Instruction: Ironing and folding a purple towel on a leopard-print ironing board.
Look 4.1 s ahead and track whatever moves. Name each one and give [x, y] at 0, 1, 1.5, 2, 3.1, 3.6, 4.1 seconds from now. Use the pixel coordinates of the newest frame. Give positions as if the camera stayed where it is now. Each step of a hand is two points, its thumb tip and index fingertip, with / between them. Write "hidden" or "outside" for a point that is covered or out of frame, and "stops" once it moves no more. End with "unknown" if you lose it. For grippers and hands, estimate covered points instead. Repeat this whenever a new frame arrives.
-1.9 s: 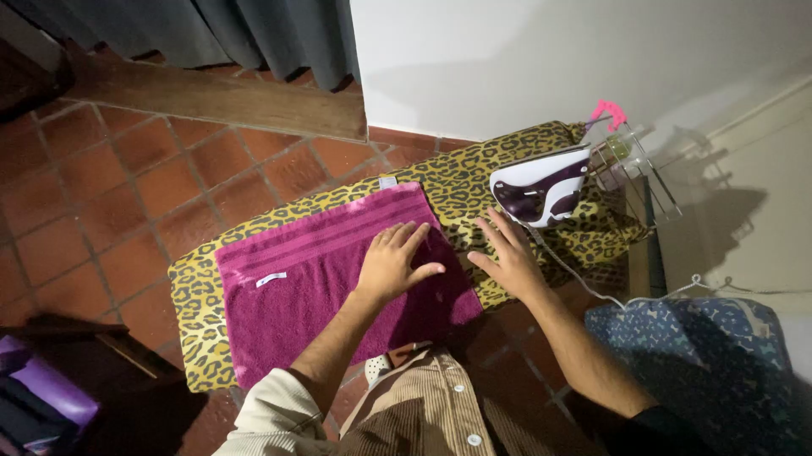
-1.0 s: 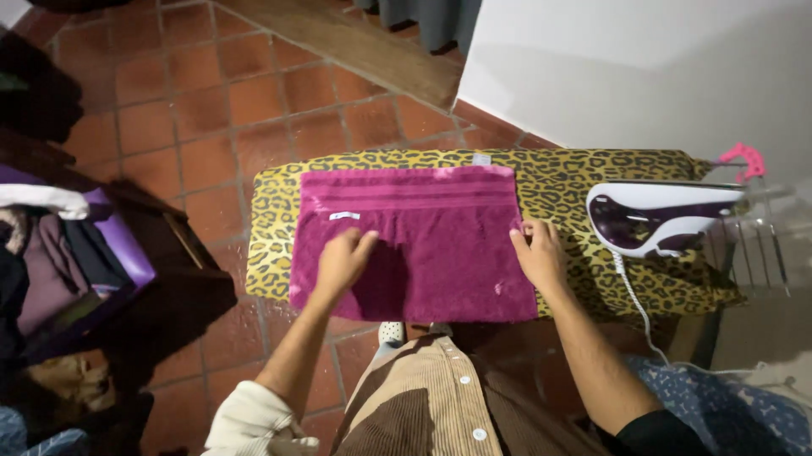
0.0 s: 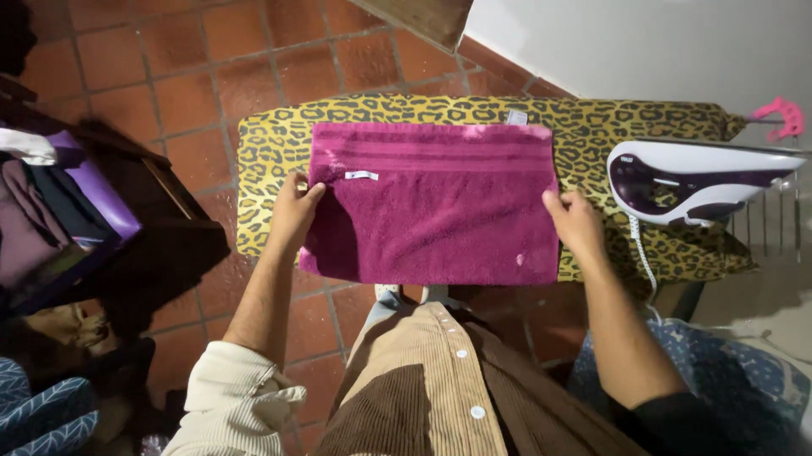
purple towel: [431, 204] [438, 196] [434, 195] [434, 195] [434, 195] [437, 183] [426, 194]
white and purple steam iron: [695, 181] [697, 141] [512, 213] [490, 184] [446, 195] [350, 235] [418, 220]
left hand: [324, 188]/[313, 184] [330, 194]/[306, 175] [418, 227]/[388, 173] [418, 238]/[386, 175] [338, 225]/[303, 192] [317, 238]/[302, 239] [314, 240]/[299, 230]
right hand: [547, 196]/[560, 203] [653, 181]/[676, 170] [537, 211]/[540, 184] [496, 184]/[515, 162] [483, 186]/[491, 157] [400, 243]/[406, 215] [462, 223]/[474, 191]

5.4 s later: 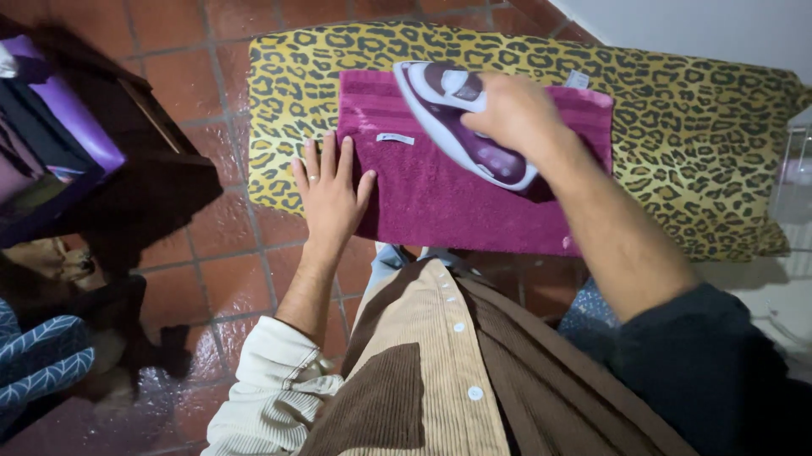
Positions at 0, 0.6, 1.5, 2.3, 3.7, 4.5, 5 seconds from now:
purple towel: [472, 171] [472, 171] [469, 149] [467, 155] [487, 168] [480, 154] [505, 122]
white and purple steam iron: [466, 123] [639, 160] [304, 226] [524, 204] [788, 211] [800, 171] [800, 171]
left hand: [372, 173]/[345, 139] [366, 168]/[345, 140] [340, 228]/[337, 220] [336, 233]/[333, 237] [356, 176]/[350, 186] [354, 124]/[358, 118] outside
right hand: [467, 123]/[477, 94] [621, 164]/[630, 151] [417, 178]/[426, 148] [546, 207]/[555, 176] [706, 224]/[729, 223] [600, 130]/[600, 123] unknown

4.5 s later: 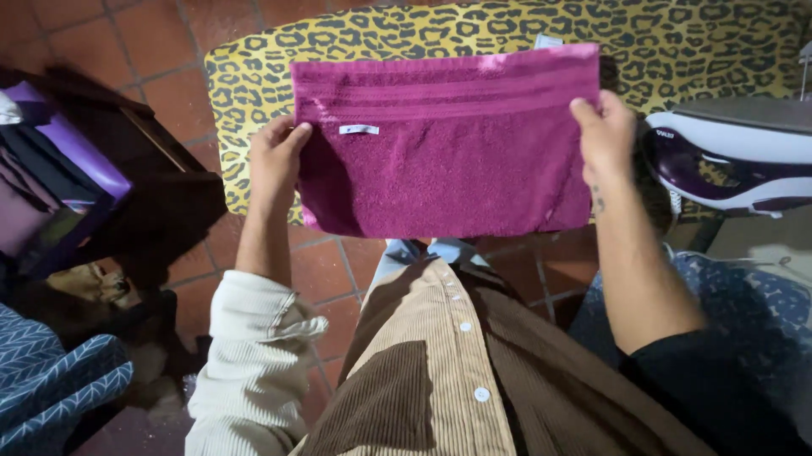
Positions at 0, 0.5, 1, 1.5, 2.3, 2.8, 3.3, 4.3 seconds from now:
purple towel: [447, 143] [460, 110] [455, 136] [442, 126] [435, 127] [435, 127] [435, 127] [446, 133]
white and purple steam iron: [730, 158] [730, 158] [730, 158] [730, 158] [550, 171] [496, 121] [430, 191] [348, 170]
left hand: [309, 127]/[314, 121] outside [314, 45]/[296, 27] [310, 188]/[306, 190] [409, 223]/[375, 176] [404, 226]/[354, 174] [389, 228]/[326, 178] [337, 231]/[328, 222]

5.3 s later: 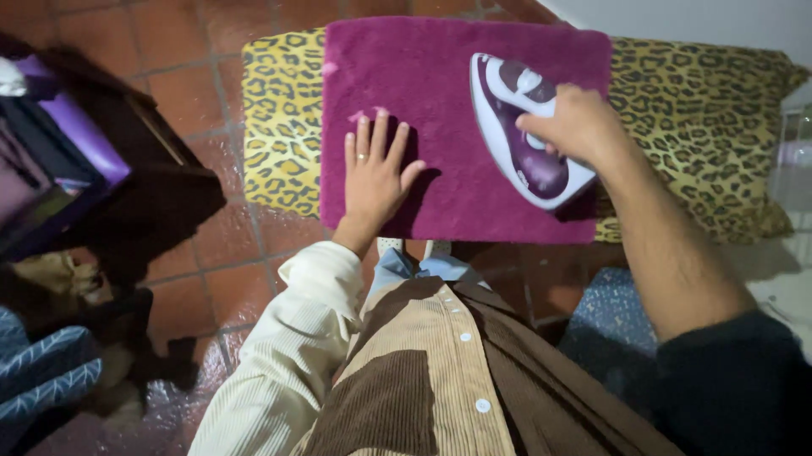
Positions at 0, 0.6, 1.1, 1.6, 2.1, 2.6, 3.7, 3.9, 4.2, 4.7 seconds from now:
purple towel: [463, 130] [463, 130] [463, 130] [463, 130] [463, 130] [463, 130] [489, 130] [468, 148] [473, 136] [456, 135]
white and purple steam iron: [530, 130] [580, 157] [635, 138] [717, 137] [757, 140] [749, 156] [749, 156] [749, 156] [749, 156] [750, 148]
left hand: [421, 164]/[402, 125] [424, 167]/[403, 125] [422, 167]/[401, 125] [420, 167]/[399, 128] [416, 167]/[394, 126] [386, 181]/[357, 144] outside unknown
right hand: [518, 127]/[536, 125] [561, 164]/[567, 159] [611, 134]/[611, 148] [686, 167]/[690, 157] [684, 184]/[720, 169] [656, 222]/[673, 223] unknown

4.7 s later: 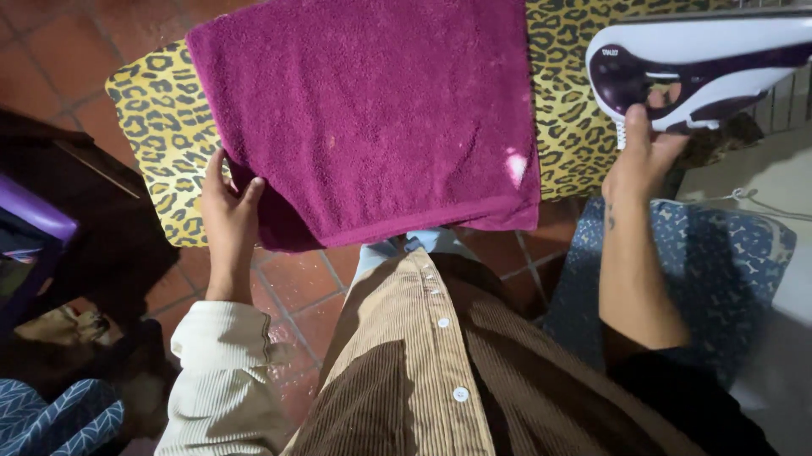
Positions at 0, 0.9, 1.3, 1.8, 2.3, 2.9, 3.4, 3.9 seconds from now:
purple towel: [374, 117] [376, 115] [372, 105] [361, 99] [357, 104] [368, 113] stops
white and purple steam iron: [691, 73] [681, 43] [612, 36] [375, 105] [332, 72] [367, 98] [376, 94] [364, 96]
left hand: [261, 182]/[227, 147] [263, 181]/[224, 151] [267, 189]/[219, 155] [264, 198]/[211, 162] [258, 196]/[212, 164] [310, 186]/[275, 147] [354, 178]/[317, 137] [351, 177]/[314, 136]
right hand: [634, 114]/[686, 92] [658, 57]/[692, 38] [648, 32]/outside [448, 73]/[460, 48] [397, 23]/[406, 32] [441, 62]/[448, 31] [457, 59]/[464, 16] [447, 62]/[452, 28]

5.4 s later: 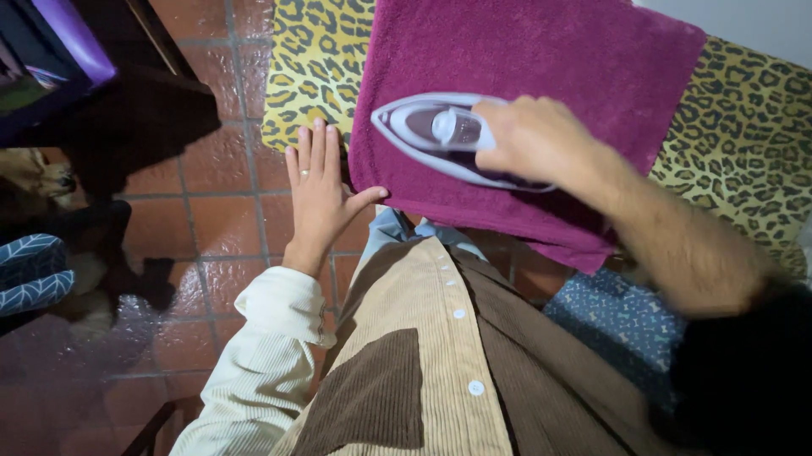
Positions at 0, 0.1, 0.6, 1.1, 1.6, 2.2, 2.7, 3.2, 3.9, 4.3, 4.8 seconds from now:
white and purple steam iron: [463, 139] [462, 111] [493, 51] [599, 129] [623, 126] [578, 175] [656, 145] [608, 115] [455, 46] [572, 56] [736, 55]
left hand: [388, 194]/[330, 129] [387, 194]/[343, 130] [386, 191]/[353, 135] [454, 157]/[438, 100] [459, 145]/[442, 90] [449, 142]/[430, 87] [446, 144]/[427, 89] [418, 148]/[395, 95] [380, 170]/[323, 119] [392, 165]/[400, 123] [471, 151]/[467, 95]
right hand: [483, 158]/[480, 126] [483, 130]/[480, 91] [502, 37]/[523, 42] [607, 135]/[621, 107] [632, 129]/[649, 106] [595, 195]/[600, 158] [664, 156]/[682, 125] [627, 125]/[632, 91] [466, 43]/[475, 0] [580, 47]/[589, 28] [723, 100]/[762, 76]

